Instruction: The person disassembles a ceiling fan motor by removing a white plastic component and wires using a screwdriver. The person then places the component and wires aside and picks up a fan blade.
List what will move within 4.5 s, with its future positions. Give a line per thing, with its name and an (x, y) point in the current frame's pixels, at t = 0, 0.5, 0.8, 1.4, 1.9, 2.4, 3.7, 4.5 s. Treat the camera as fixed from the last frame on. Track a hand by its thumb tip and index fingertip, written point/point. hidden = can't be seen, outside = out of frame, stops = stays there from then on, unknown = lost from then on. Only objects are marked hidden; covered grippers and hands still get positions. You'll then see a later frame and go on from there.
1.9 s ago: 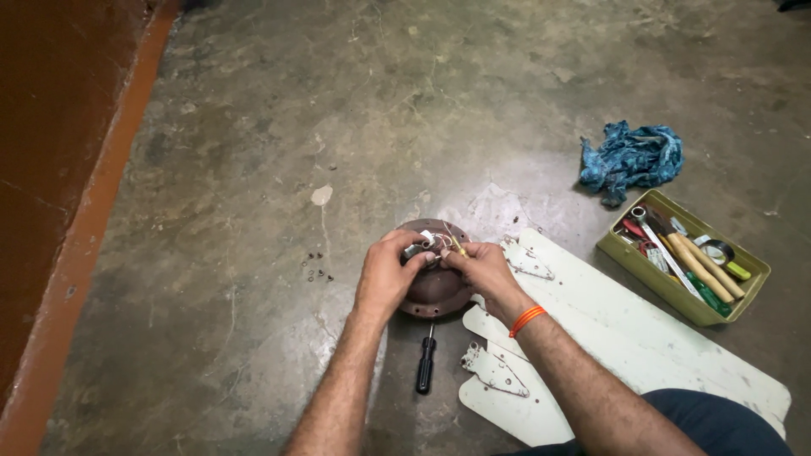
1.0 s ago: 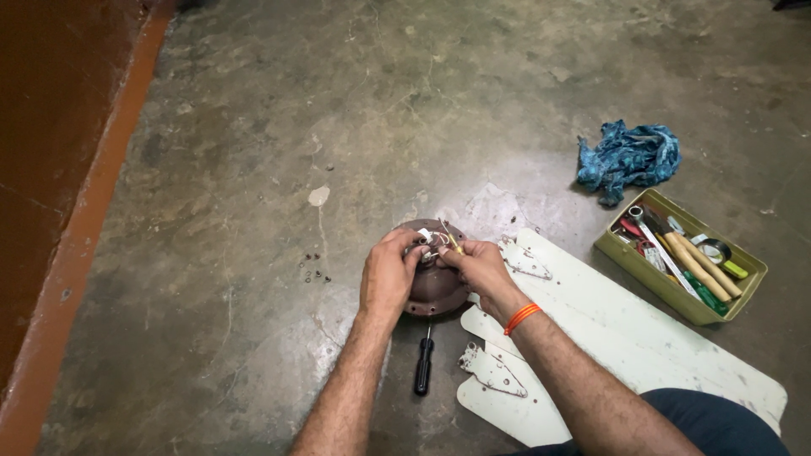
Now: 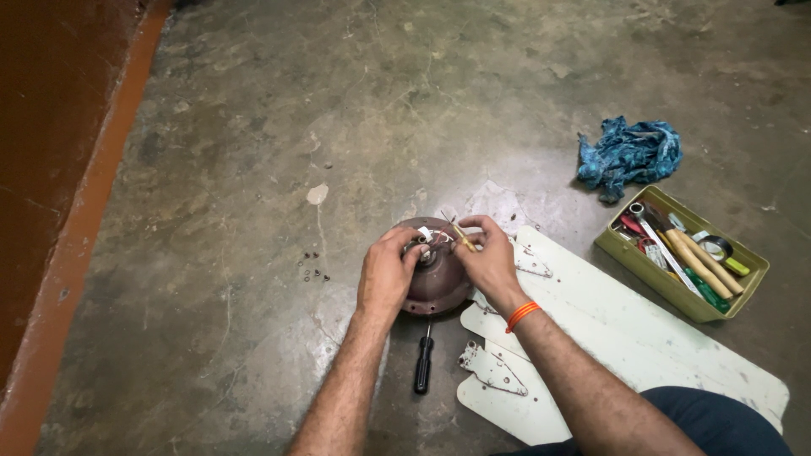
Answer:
yellow tester screwdriver: (465, 239) (459, 239) (465, 233) (486, 223) (473, 226) (480, 225) (453, 269) (452, 270)
right hand: (455, 246)/(460, 225) (441, 252)/(446, 222) (451, 236)/(456, 218) (466, 227)/(467, 220) (455, 235)/(454, 224) (463, 232)/(463, 224) (456, 274)/(454, 283) (455, 274)/(455, 282)

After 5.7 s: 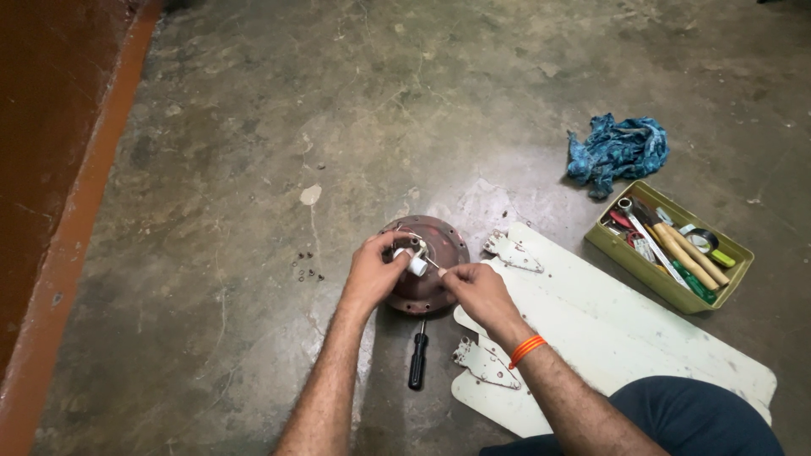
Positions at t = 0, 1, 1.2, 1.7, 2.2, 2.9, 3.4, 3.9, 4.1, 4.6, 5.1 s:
right hand: (443, 273)/(440, 285) (437, 276)/(444, 273) (437, 277)/(443, 274) (437, 276)/(444, 273) (442, 276)/(435, 280) (439, 272)/(433, 272) (448, 263)/(446, 283) (435, 269)/(445, 266) (445, 268)/(442, 284) stops

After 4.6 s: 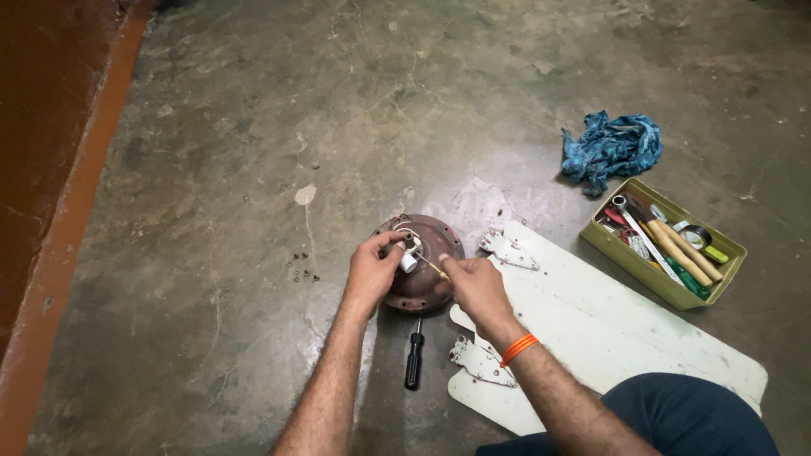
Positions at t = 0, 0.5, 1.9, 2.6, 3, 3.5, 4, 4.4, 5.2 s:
yellow tester screwdriver: (438, 271) (432, 266) (436, 270) (436, 272) (456, 259) (449, 258) stops
left hand: (403, 247)/(408, 236) (402, 247)/(407, 238) (405, 249)/(411, 238) (405, 250)/(412, 239) (406, 250)/(411, 237) (406, 250)/(413, 238) (409, 255)/(414, 234) (410, 256)/(401, 221) (408, 260)/(389, 219)
right hand: (443, 261)/(441, 288) (439, 265)/(437, 287) (436, 275)/(440, 273) (435, 278)/(438, 275) (437, 261)/(435, 260) (428, 261)/(427, 250) stops

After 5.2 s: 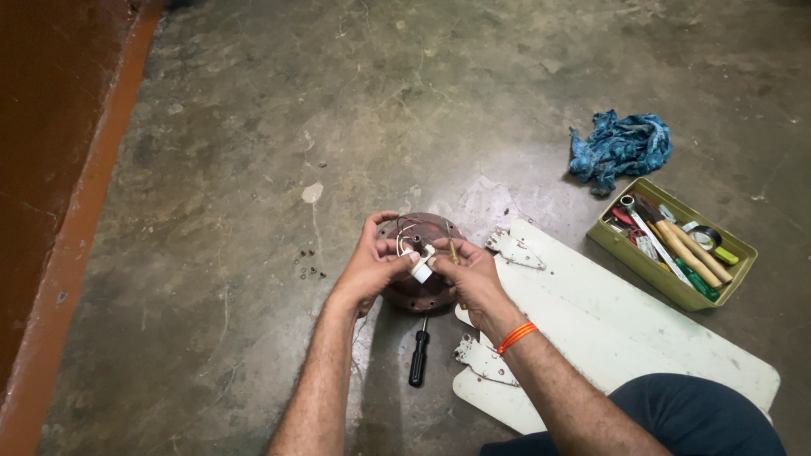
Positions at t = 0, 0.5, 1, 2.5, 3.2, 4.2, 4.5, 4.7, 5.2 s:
yellow tester screwdriver: (454, 255) (446, 258) (434, 262) (453, 251) (439, 253) (460, 234) (468, 233) (475, 232) (488, 230)
white plastic capacitor with bracket and wires: (421, 266) (412, 270) (393, 272) (377, 266) (377, 275) (370, 286) stops
left hand: (414, 258)/(396, 216) (407, 269)/(394, 226) (389, 264)/(383, 232) (389, 263)/(391, 237) (403, 258)/(400, 247) (386, 255)/(388, 244) (380, 253)/(382, 245) (378, 254)/(379, 247) (379, 257)/(378, 253)
right hand: (431, 262)/(434, 246) (424, 267)/(426, 250) (415, 274)/(411, 258) (431, 256)/(431, 241) (417, 254)/(418, 233) (446, 235)/(441, 241) (451, 232)/(446, 236) (458, 230)/(453, 231) (469, 228)/(464, 224)

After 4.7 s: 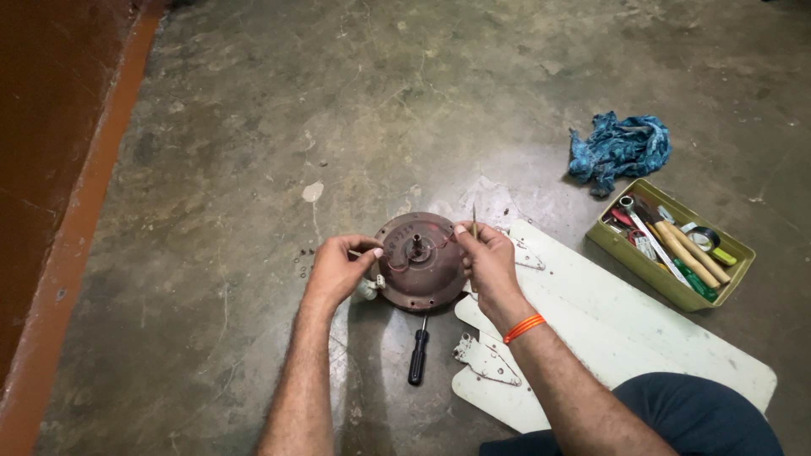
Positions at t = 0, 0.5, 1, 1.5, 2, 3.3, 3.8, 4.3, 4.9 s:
yellow tester screwdriver: (475, 231) (488, 229) (490, 229) (494, 230) (494, 232) (486, 231) (484, 233) (476, 238) (489, 235)
left hand: (378, 252)/(379, 246) (379, 255)/(378, 252) (382, 263)/(382, 257) (382, 273)/(383, 262) (377, 269)/(380, 259) (374, 267)/(380, 259) (379, 268)/(385, 260) (376, 265)/(382, 258) (374, 260)/(378, 251)
right hand: (458, 228)/(453, 230) (469, 226)/(463, 223) (468, 224)/(465, 224) (469, 226)/(468, 228) (463, 228)/(465, 232) (463, 229)/(459, 226) (459, 226)/(462, 217) (449, 230)/(452, 217) (464, 224)/(464, 217)

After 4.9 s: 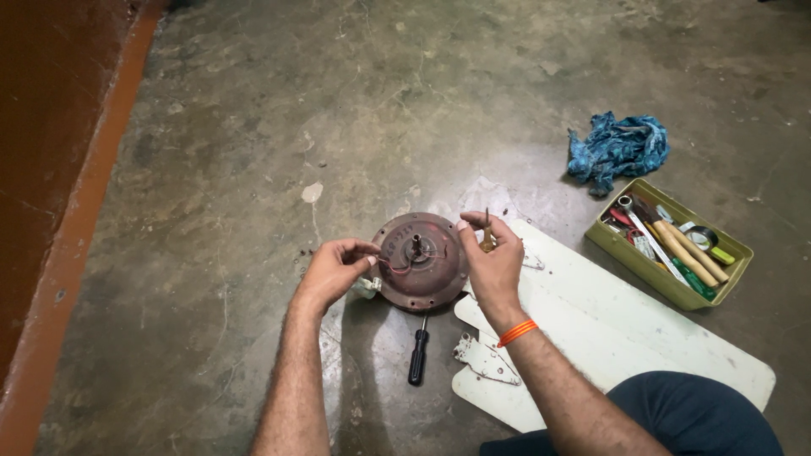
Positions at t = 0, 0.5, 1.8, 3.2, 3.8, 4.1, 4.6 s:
yellow tester screwdriver: (488, 236) (477, 237) (426, 265) (424, 279) stops
white plastic capacitor with bracket and wires: (366, 286) (366, 287) (369, 287) (380, 300) (374, 299) (382, 304) (386, 303)
left hand: (373, 261)/(377, 252) (371, 258)/(374, 252) (373, 270)/(380, 262) (372, 268)/(375, 268) (369, 269)/(366, 265) (384, 281)/(387, 276) (380, 288)/(381, 279)
right hand: (463, 225)/(463, 218) (459, 236)/(451, 232) (408, 264)/(401, 249) (405, 282)/(408, 271) (401, 284)/(402, 277) (403, 285)/(402, 280) (409, 285)/(407, 279)

